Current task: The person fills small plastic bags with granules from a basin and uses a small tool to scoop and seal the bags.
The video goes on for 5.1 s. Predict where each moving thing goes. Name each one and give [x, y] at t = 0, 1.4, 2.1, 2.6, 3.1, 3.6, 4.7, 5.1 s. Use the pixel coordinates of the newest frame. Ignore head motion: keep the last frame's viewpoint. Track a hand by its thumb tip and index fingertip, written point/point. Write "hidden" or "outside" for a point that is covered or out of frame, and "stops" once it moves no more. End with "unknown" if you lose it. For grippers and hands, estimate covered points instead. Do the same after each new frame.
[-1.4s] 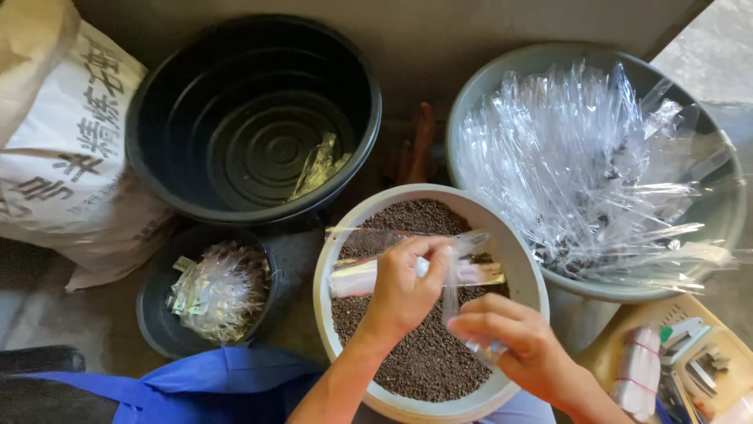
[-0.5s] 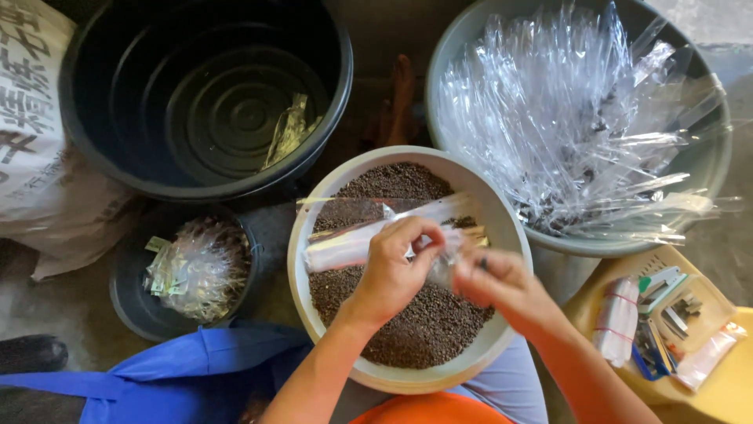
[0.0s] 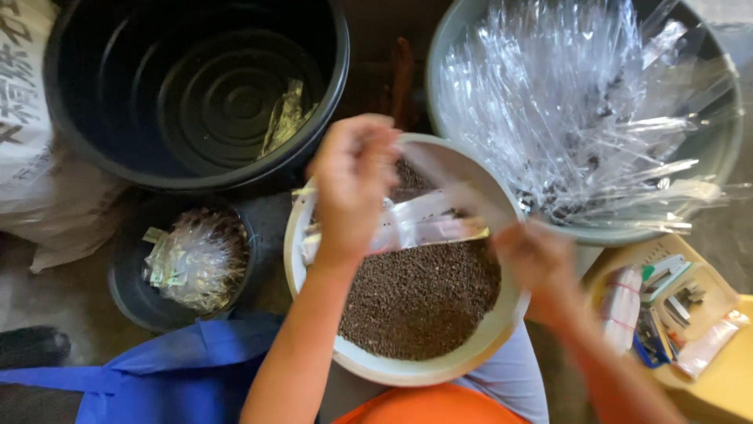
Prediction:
small dark scoop: hidden hidden [440, 241] [473, 222] [524, 193] hidden [489, 241] [543, 206]
narrow clear plastic bag: hidden [402, 224] [437, 213] [415, 243] [391, 263] [455, 231] [444, 250] [408, 191]
left hand: [385, 134]/[389, 128] [426, 264]/[413, 254] [432, 204]/[429, 190] [424, 259]/[372, 244] [456, 267]/[440, 234] [467, 259]/[469, 229] [439, 241]/[438, 231] [358, 121]/[361, 126]
right hand: [505, 245]/[498, 246] [431, 239]/[423, 227] [443, 233]/[440, 196] [442, 222]/[441, 234] [541, 171]/[520, 193] [484, 226]/[474, 232] [468, 247]/[461, 271] [455, 258]/[454, 258]

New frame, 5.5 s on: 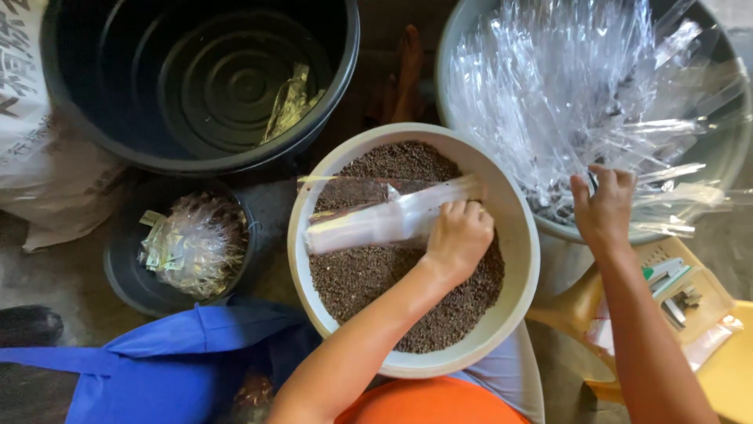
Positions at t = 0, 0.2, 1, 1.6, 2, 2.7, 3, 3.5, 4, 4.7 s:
small dark scoop: [592, 180] [597, 187] [486, 216] hidden hidden [477, 198] [487, 200] [511, 210] [500, 224] [593, 184]
narrow clear plastic bag: hidden [403, 228] [388, 275] [471, 197] [463, 204] [464, 207] [454, 212] [462, 223] [460, 199] hidden
left hand: [474, 228]/[482, 220] [492, 213]/[492, 212] [458, 274]/[442, 260] [471, 194]/[451, 179] [472, 214]/[457, 184] [444, 228]/[469, 215] [449, 199]/[459, 203] [464, 234]/[460, 227] [450, 162]/[443, 173] [479, 231]/[481, 226]
right hand: [580, 178]/[592, 167] [597, 169]/[563, 183] [491, 187]/[474, 212] [426, 250]/[421, 247] [445, 242]/[453, 234] [490, 205]/[477, 185] [465, 196]/[475, 195] [487, 203]/[482, 222] [477, 211]/[472, 213] [583, 172]/[590, 168]

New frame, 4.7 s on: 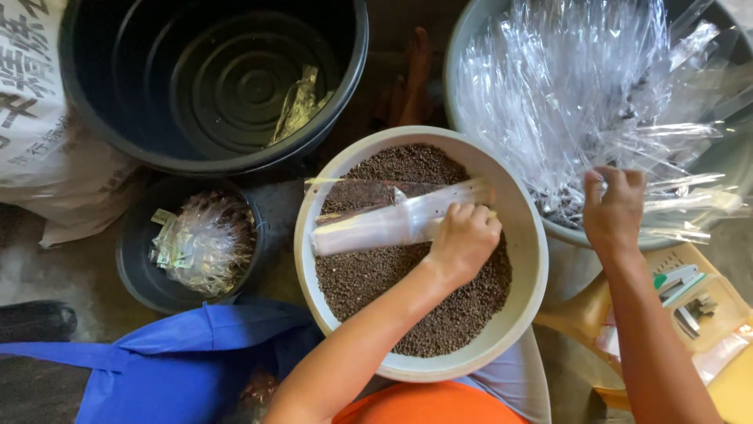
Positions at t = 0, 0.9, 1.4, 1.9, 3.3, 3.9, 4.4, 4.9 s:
small dark scoop: [601, 186] [463, 229] [515, 216] [589, 198] hidden [612, 164] [567, 188] [503, 222]
narrow clear plastic bag: hidden [380, 270] [478, 206] [486, 202] [427, 158] hidden hidden hidden
narrow clear plastic bag: hidden hidden hidden hidden hidden [420, 220] [452, 250] [421, 281]
left hand: [484, 233]/[486, 229] [450, 272]/[425, 263] [493, 208]/[462, 180] [449, 211]/[450, 208] [397, 104]/[399, 111] [482, 209]/[489, 219] [480, 266]/[444, 256] [481, 284]/[462, 264]
right hand: [591, 174]/[598, 169] [460, 216]/[455, 234] [525, 217]/[514, 209] [546, 187]/[545, 209] [481, 238]/[478, 233] [611, 163]/[583, 170] [453, 219]/[449, 209] [504, 196]/[491, 227]

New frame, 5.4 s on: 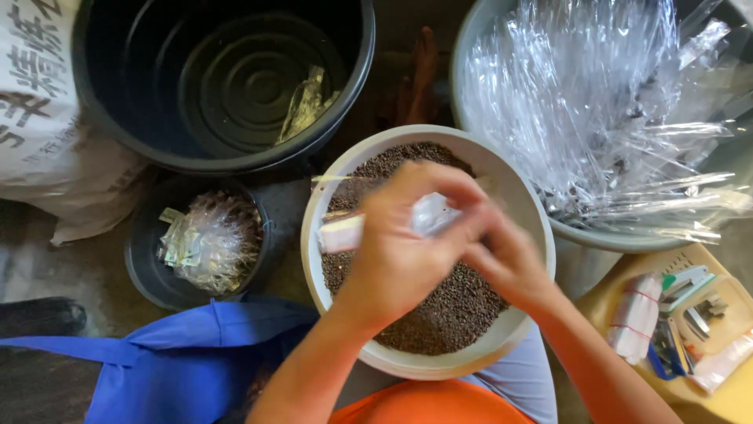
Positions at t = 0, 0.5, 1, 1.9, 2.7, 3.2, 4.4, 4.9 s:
small dark scoop: [502, 247] [498, 274] [500, 209] hidden hidden [513, 211] hidden [505, 216]
narrow clear plastic bag: [471, 212] [445, 218] [466, 208] [498, 155] hidden hidden hidden hidden
narrow clear plastic bag: hidden hidden hidden hidden [475, 219] [410, 279] [468, 227] [483, 226]
left hand: [490, 211]/[481, 200] [436, 182]/[448, 189] [462, 197]/[473, 190] [464, 130]/[457, 123] [482, 229]/[467, 222] [477, 276]/[461, 264] [455, 227]/[478, 218] [485, 233]/[487, 215]
right hand: [458, 244]/[455, 212] [460, 261]/[453, 260] [479, 202]/[475, 201] [553, 190]/[546, 194] [455, 225]/[443, 228] [516, 188]/[501, 206] [488, 243]/[481, 252] [482, 221]/[483, 212]

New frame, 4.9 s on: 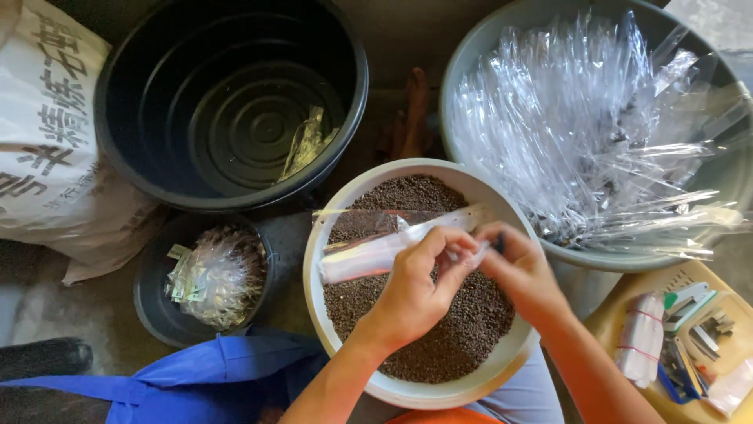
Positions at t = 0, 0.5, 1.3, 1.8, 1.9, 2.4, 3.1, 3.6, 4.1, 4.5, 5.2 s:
small dark scoop: [497, 244] [484, 276] [541, 254] [606, 190] [571, 228] [546, 229] [499, 232] [592, 206] [491, 231] [507, 246] [581, 209]
narrow clear plastic bag: [474, 254] [456, 255] [472, 201] hidden hidden hidden hidden hidden hidden hidden hidden
narrow clear plastic bag: hidden hidden hidden [420, 248] [409, 253] [411, 278] [455, 247] [497, 237] [480, 233] [470, 257] [486, 185]
left hand: [474, 261]/[475, 244] [445, 243]/[443, 241] [412, 151]/[416, 151] [492, 242]/[495, 245] [485, 236]/[489, 233] [439, 293]/[405, 276] [473, 254]/[457, 227] [463, 263]/[472, 277] [458, 264]/[476, 256] [469, 268]/[464, 253] [441, 180]/[441, 181]
right hand: [475, 250]/[476, 241] [466, 281]/[457, 297] [531, 252]/[528, 257] [597, 189]/[576, 196] [587, 204]/[559, 224] [443, 275]/[437, 261] [519, 250]/[498, 255] [564, 196]/[565, 206] [480, 230]/[470, 243] [486, 249]/[478, 250] [552, 226]/[547, 227]

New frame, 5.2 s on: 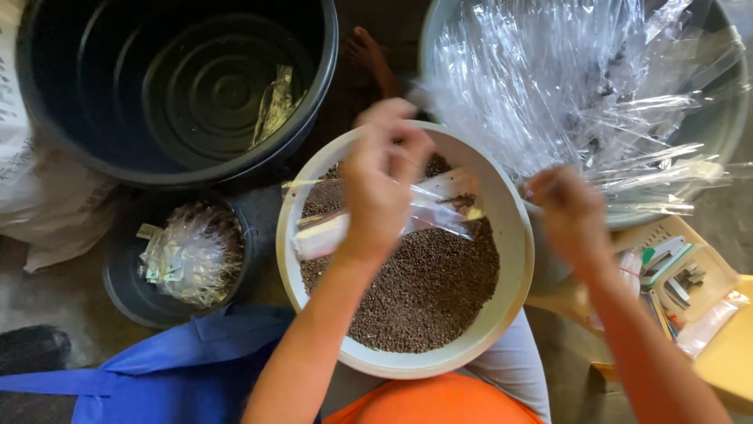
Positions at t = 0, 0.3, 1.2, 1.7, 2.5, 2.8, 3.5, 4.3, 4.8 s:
small dark scoop: [570, 170] [600, 153] [470, 210] hidden hidden [463, 235] hidden hidden [583, 150]
narrow clear plastic bag: hidden [404, 204] [416, 294] [442, 193] [464, 194] [436, 222] [381, 226] [536, 137] hidden
left hand: [421, 142]/[422, 144] [466, 227]/[470, 226] [448, 279]/[428, 275] [460, 198]/[432, 183] [448, 232]/[465, 235] [430, 220]/[438, 206] [338, 176]/[336, 182] [430, 249]/[456, 236] [472, 205]/[476, 203]
right hand: [539, 188]/[534, 190] [594, 147]/[572, 151] [467, 195]/[458, 213] [422, 252]/[423, 261] [466, 196]/[465, 206] [429, 248]/[436, 241] [426, 275]/[422, 271] [540, 162]/[552, 147] [572, 143]/[552, 145]

